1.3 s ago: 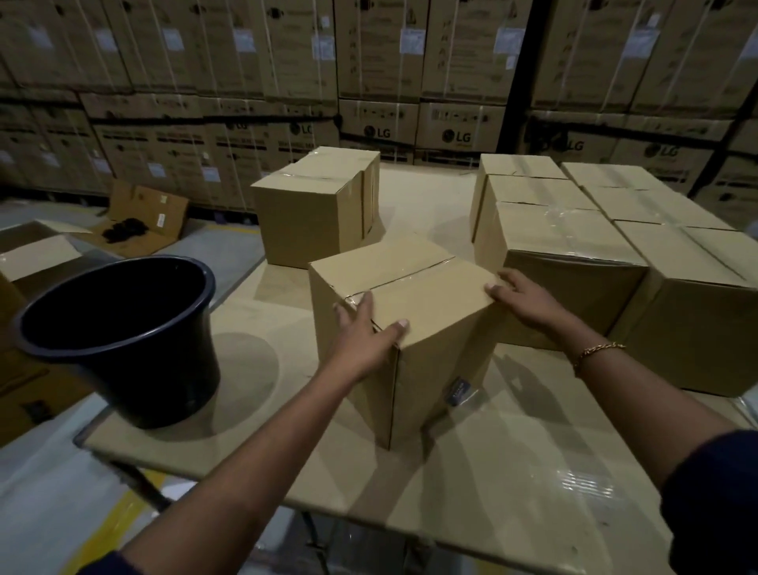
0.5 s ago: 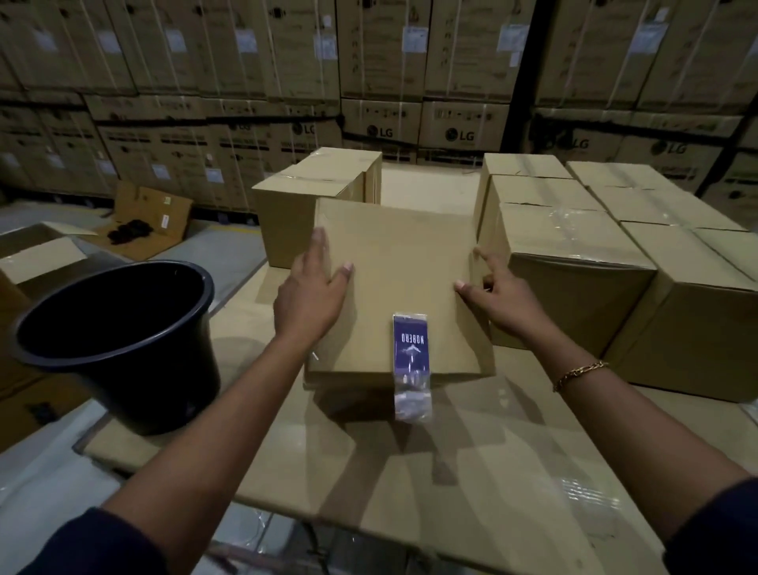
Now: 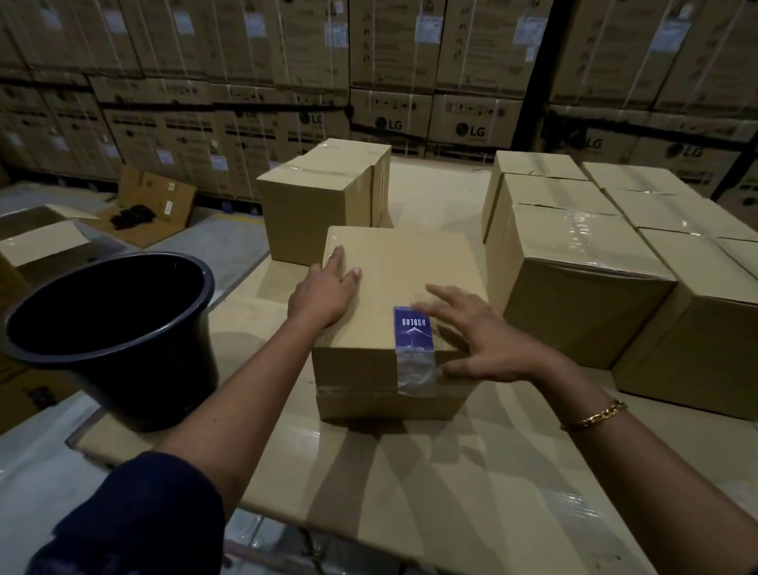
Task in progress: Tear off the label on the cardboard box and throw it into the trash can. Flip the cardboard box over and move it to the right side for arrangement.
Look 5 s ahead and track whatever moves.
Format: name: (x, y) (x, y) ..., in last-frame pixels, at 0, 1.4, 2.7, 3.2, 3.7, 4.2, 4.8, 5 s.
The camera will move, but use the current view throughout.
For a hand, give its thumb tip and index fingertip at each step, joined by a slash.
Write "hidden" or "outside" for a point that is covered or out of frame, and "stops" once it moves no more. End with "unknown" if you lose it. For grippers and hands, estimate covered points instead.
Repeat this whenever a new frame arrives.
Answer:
small cardboard box: (399, 322) (401, 325) (383, 329) (386, 314) (406, 322) (413, 311) (418, 355) (418, 356)
blue and white barcode label: (413, 336) (401, 265) (278, 223) hidden hidden hidden hidden hidden
left hand: (356, 266)/(337, 244) (361, 263)/(344, 247) (311, 276)/(313, 284) (311, 285)/(309, 284) (368, 279)/(343, 254) (349, 270)/(316, 249) (397, 328)/(366, 305) (393, 333)/(358, 318)
right hand: (433, 369)/(412, 301) (407, 288)/(410, 276) (291, 232)/(295, 241) (238, 243)/(244, 241) (447, 294)/(470, 273) (482, 279)/(507, 257) (472, 309)/(471, 292) (476, 313)/(475, 292)

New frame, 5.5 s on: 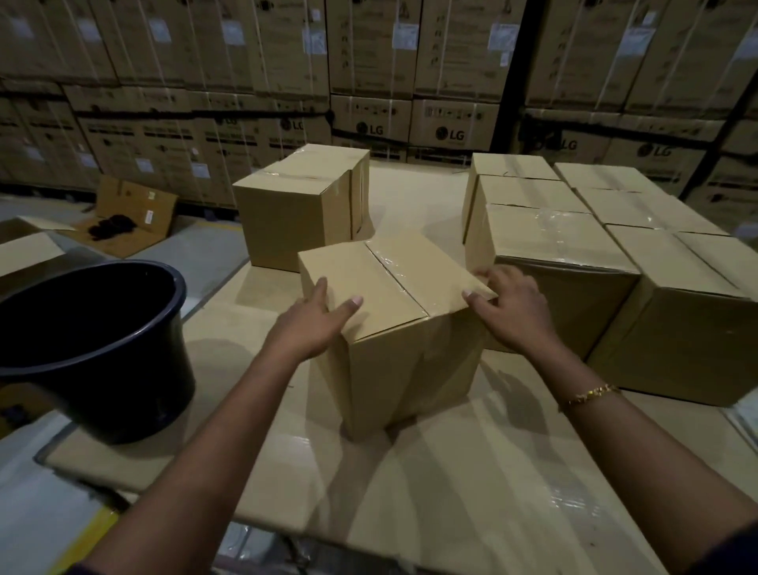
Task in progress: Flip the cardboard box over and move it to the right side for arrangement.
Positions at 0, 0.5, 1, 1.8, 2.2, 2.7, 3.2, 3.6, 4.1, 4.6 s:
small cardboard box: (397, 330) (388, 249) (415, 212) (434, 196) (427, 191) (436, 192) stops
small cardboard box: (291, 218) (291, 218) (291, 218) (291, 218) (291, 218) (296, 211) (348, 257) (385, 322) (390, 336) (372, 336)
left hand: (360, 296)/(323, 276) (363, 295)/(342, 243) (376, 224)/(377, 192) (404, 185)/(406, 166) (392, 167)/(385, 154) (269, 189)/(244, 188) (320, 226)/(287, 214) (347, 297)/(318, 284) (349, 322)/(312, 303) (337, 312)/(307, 287)
right hand: (465, 290)/(474, 271) (434, 297)/(444, 241) (454, 223)/(455, 197) (466, 186)/(469, 176) (416, 176)/(430, 160) (317, 189)/(333, 188) (393, 232)/(404, 225) (455, 305)/(463, 294) (463, 324)/(470, 297) (439, 293)/(445, 279)

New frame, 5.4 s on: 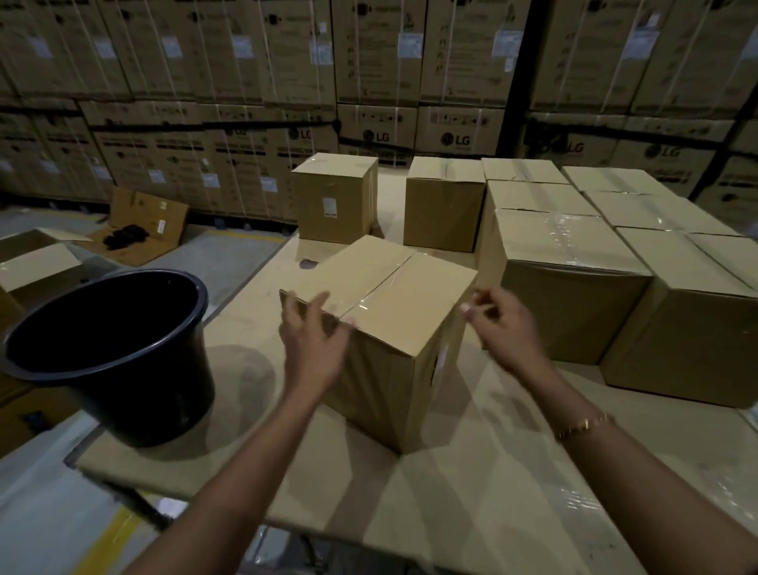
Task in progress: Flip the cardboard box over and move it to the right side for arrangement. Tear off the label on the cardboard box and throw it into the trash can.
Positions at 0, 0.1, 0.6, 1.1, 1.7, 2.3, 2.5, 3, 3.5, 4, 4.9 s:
small cardboard box: (381, 336) (380, 335) (375, 331) (369, 309) (366, 297) (368, 293) (368, 295) (368, 299) (369, 302) (370, 305) (366, 307)
blue and white barcode label: (438, 365) (441, 361) (394, 377) (364, 296) (356, 273) (356, 267) (349, 260) (360, 261) (359, 256) (358, 246) (360, 221)
left hand: (350, 316)/(327, 292) (403, 349)/(377, 314) (352, 353)/(305, 307) (322, 260)/(289, 225) (348, 266)/(295, 223) (350, 261)/(302, 220) (351, 259)/(303, 220) (356, 256)/(315, 221) (358, 248)/(323, 223) (346, 244)/(327, 236) (338, 266)/(322, 267)
right hand: (465, 301)/(470, 286) (472, 281)/(482, 265) (458, 323)/(469, 310) (422, 292)/(435, 256) (358, 226)/(359, 220) (359, 224)/(359, 224) (360, 217)/(361, 218) (372, 258)/(378, 227) (374, 225)/(382, 209) (375, 270)/(384, 233) (372, 243)/(369, 237)

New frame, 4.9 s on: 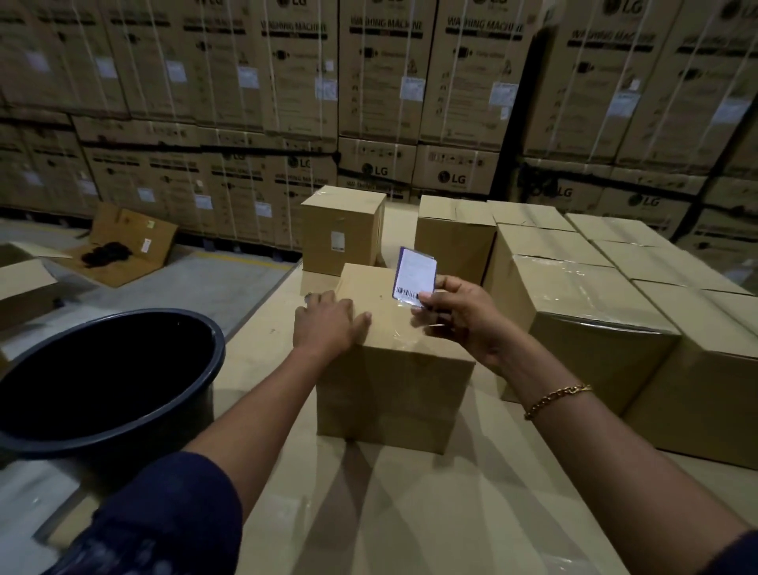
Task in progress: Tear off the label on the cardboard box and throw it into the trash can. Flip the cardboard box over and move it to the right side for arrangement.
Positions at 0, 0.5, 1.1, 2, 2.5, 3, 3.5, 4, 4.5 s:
small cardboard box: (393, 358) (390, 356) (390, 356) (395, 345) (413, 324) (401, 358) (400, 356) (432, 291) (455, 255)
blue and white barcode label: (415, 277) (307, 352) (73, 404) hidden hidden hidden hidden hidden hidden
left hand: (368, 314)/(347, 312) (282, 338)/(294, 353) (58, 308)/(75, 316) (353, 309)/(350, 298) (350, 340)/(324, 293) (356, 339)/(330, 341) (404, 345)/(358, 319) (400, 274)/(386, 261) (431, 246)/(422, 234)
right hand: (420, 298)/(415, 291) (333, 327)/(315, 316) (181, 325)/(178, 310) (383, 318)/(388, 298) (445, 329)/(486, 292) (472, 333)/(469, 318) (460, 326)/(466, 305) (461, 293)/(480, 268) (487, 272)/(499, 252)

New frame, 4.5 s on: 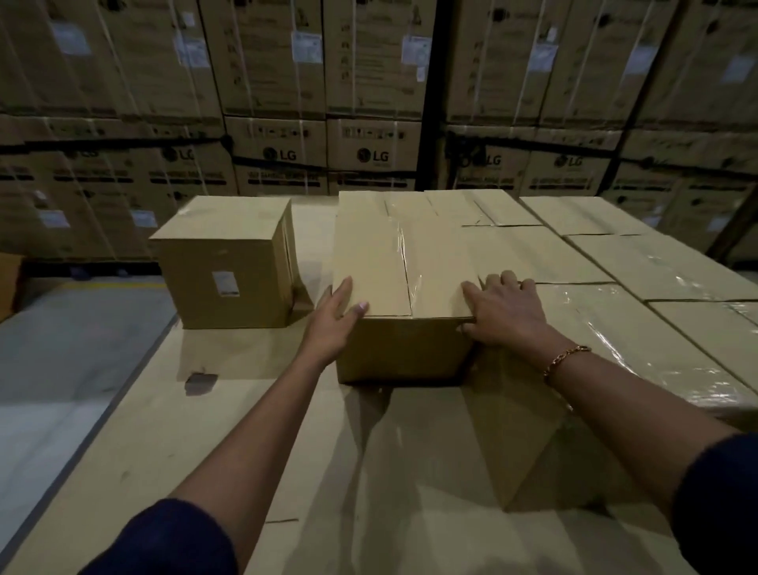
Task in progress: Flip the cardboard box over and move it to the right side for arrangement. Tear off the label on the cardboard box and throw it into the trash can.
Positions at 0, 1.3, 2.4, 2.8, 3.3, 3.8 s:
small cardboard box: (229, 262) (224, 264) (323, 532) outside outside outside
blue and white barcode label: (225, 283) (225, 283) (321, 538) outside outside outside
left hand: (364, 298)/(347, 274) (186, 242)/(176, 235) (144, 464)/(99, 441) outside outside outside
right hand: (456, 325)/(468, 288) (247, 243)/(262, 226) (362, 445)/(383, 349) outside/(513, 473) outside/(551, 559) outside

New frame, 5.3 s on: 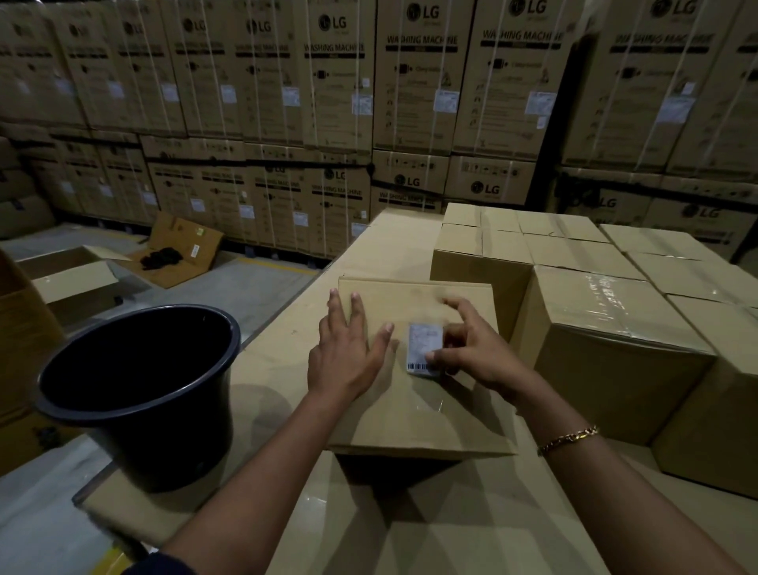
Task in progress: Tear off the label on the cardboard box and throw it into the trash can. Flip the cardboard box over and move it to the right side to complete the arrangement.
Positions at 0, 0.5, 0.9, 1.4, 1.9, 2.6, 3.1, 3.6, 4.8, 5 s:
small cardboard box: (417, 373) (417, 371) (412, 372) (412, 368) (412, 368) (414, 349) (423, 370) (450, 398) (419, 392) (420, 383)
blue and white barcode label: (425, 350) (474, 297) (483, 350) (308, 301) hidden hidden hidden hidden hidden hidden
left hand: (389, 324)/(354, 289) (392, 316)/(360, 285) (372, 322)/(355, 295) (324, 356)/(328, 353) (291, 370)/(294, 362) (375, 321)/(357, 304) (363, 358)/(335, 331) (399, 332)/(366, 314) (351, 351)/(337, 337) (363, 356)/(355, 346)
right hand: (430, 355)/(435, 301) (475, 323)/(471, 322) (488, 347)/(468, 339) (321, 300)/(318, 284) (221, 302)/(226, 299) (470, 339)/(478, 348) (489, 389)/(517, 335) (442, 376)/(454, 355) (500, 371)/(516, 361) (490, 371)/(498, 368)

